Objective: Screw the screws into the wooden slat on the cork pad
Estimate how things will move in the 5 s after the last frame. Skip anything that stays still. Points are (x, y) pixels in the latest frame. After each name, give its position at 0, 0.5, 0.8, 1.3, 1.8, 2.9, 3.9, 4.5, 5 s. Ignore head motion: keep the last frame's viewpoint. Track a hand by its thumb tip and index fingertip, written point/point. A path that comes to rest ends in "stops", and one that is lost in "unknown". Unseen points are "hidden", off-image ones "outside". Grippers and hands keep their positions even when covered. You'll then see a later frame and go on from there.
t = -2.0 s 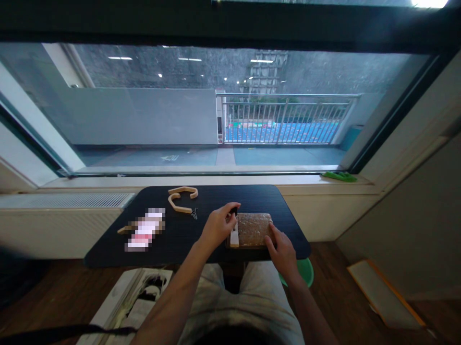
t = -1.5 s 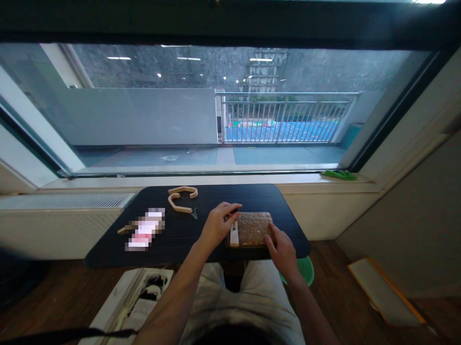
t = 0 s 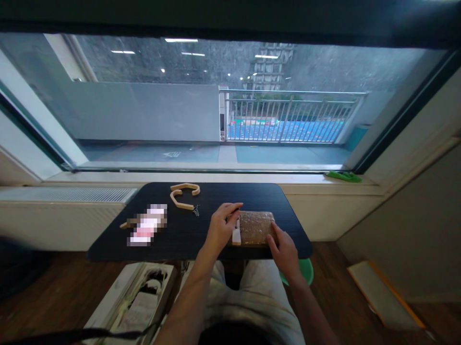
left hand: (238, 212)/(243, 205) (237, 213)/(240, 204) (235, 213)/(239, 204) (236, 213)/(238, 204) (235, 214)/(232, 203) (235, 213)/(237, 205) stops

